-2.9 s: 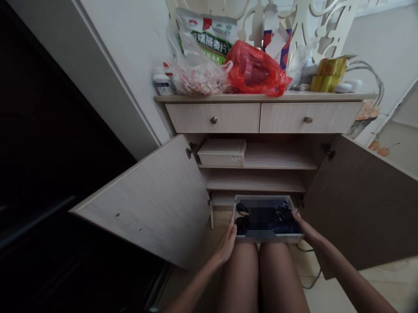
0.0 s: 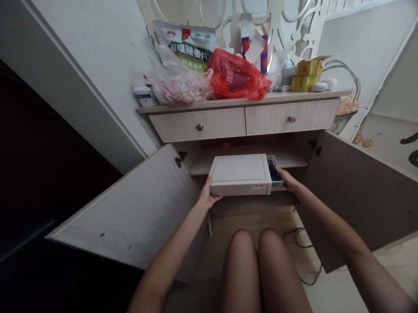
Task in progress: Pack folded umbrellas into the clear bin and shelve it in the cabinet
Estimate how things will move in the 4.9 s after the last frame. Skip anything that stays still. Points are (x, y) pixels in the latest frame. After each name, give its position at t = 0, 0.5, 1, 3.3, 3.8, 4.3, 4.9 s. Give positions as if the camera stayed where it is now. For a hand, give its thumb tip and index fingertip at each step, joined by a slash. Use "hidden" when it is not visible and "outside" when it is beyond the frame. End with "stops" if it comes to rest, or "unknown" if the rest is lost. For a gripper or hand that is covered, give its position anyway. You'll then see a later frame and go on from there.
white bin housing box: (240, 175) (247, 162) (246, 160) (245, 150) (245, 150) hidden hidden
left-hinged wooden cabinet door: (140, 213) (140, 213) (140, 213) (152, 219) (207, 188) (213, 179) (213, 177)
right-hinged wooden cabinet door: (359, 196) (359, 196) (359, 196) hidden (293, 178) (284, 172) (285, 171)
left hand: (211, 176)/(215, 178) (222, 162)/(223, 167) (227, 169)/(220, 167) (107, 250)/(116, 247) (226, 194)/(226, 193) (242, 167)/(243, 168) (243, 162)/(244, 163)

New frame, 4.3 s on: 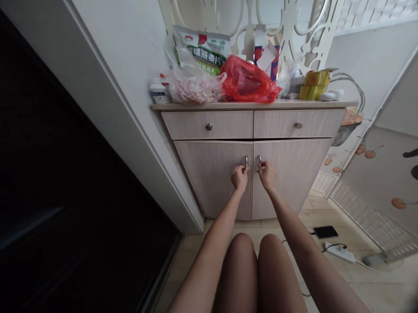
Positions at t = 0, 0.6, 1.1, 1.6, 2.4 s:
left hand: (247, 168)/(247, 169) (248, 164)/(248, 165) (227, 179)/(225, 163) (235, 183)/(234, 171) (246, 169)/(248, 169)
right hand: (260, 164)/(259, 166) (258, 159)/(258, 161) (277, 180)/(279, 157) (272, 184)/(272, 167) (260, 165)/(259, 164)

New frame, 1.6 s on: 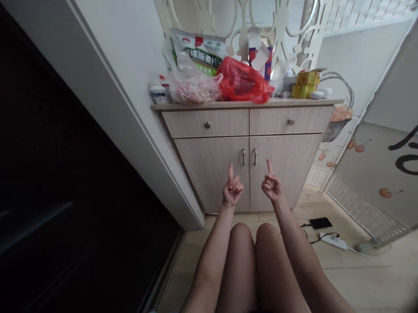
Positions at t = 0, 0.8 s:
left hand: (233, 176)/(232, 166) (243, 164)/(245, 165)
right hand: (267, 176)/(267, 161) (256, 160)/(256, 160)

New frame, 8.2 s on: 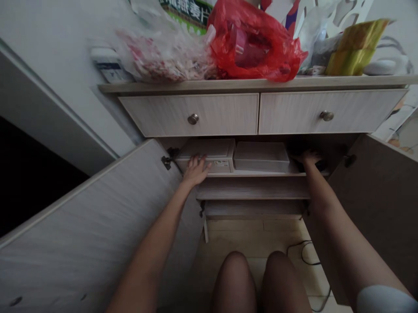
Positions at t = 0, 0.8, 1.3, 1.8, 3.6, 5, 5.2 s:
clear plastic bin: (261, 156) (263, 159) (268, 162) stops
left-hinged wooden cabinet door: (108, 239) (108, 239) (108, 239) hidden (210, 184) (208, 197) (208, 197)
right-hinged wooden cabinet door: (376, 213) (376, 213) (376, 213) (356, 213) (302, 180) (315, 197) (315, 197)
right hand: (292, 156)/(313, 149) (284, 179)/(282, 163) unknown

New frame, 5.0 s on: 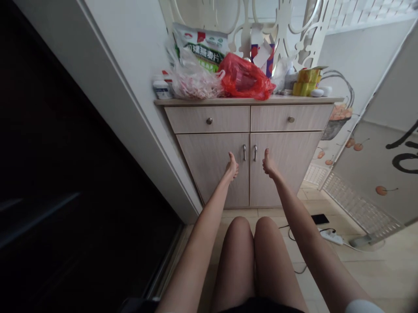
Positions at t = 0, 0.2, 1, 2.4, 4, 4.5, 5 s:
clear plastic bin: (256, 150) (256, 150) (256, 150) (256, 150) (253, 214) stops
left-hinged wooden cabinet door: (216, 170) (216, 170) (213, 175) (156, 191) stops
right-hinged wooden cabinet door: (283, 169) (283, 169) (286, 172) (346, 189) stops
left hand: (229, 151)/(234, 165) (236, 150)/(238, 163) (236, 172)/(237, 171) (195, 182)/(192, 179) (232, 235)/(232, 229) (227, 224)/(230, 220) (225, 224)/(228, 221)

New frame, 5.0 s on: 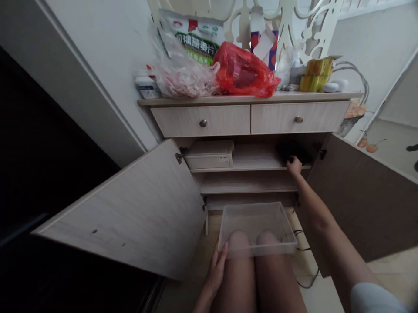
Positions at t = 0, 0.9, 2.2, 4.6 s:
black plaid folded umbrella: hidden (295, 156) hidden (255, 232)
navy patterned folded umbrella: hidden (304, 153) (304, 153) (282, 179)
right hand: (289, 163)/(290, 158) (278, 220)/(272, 214) unknown

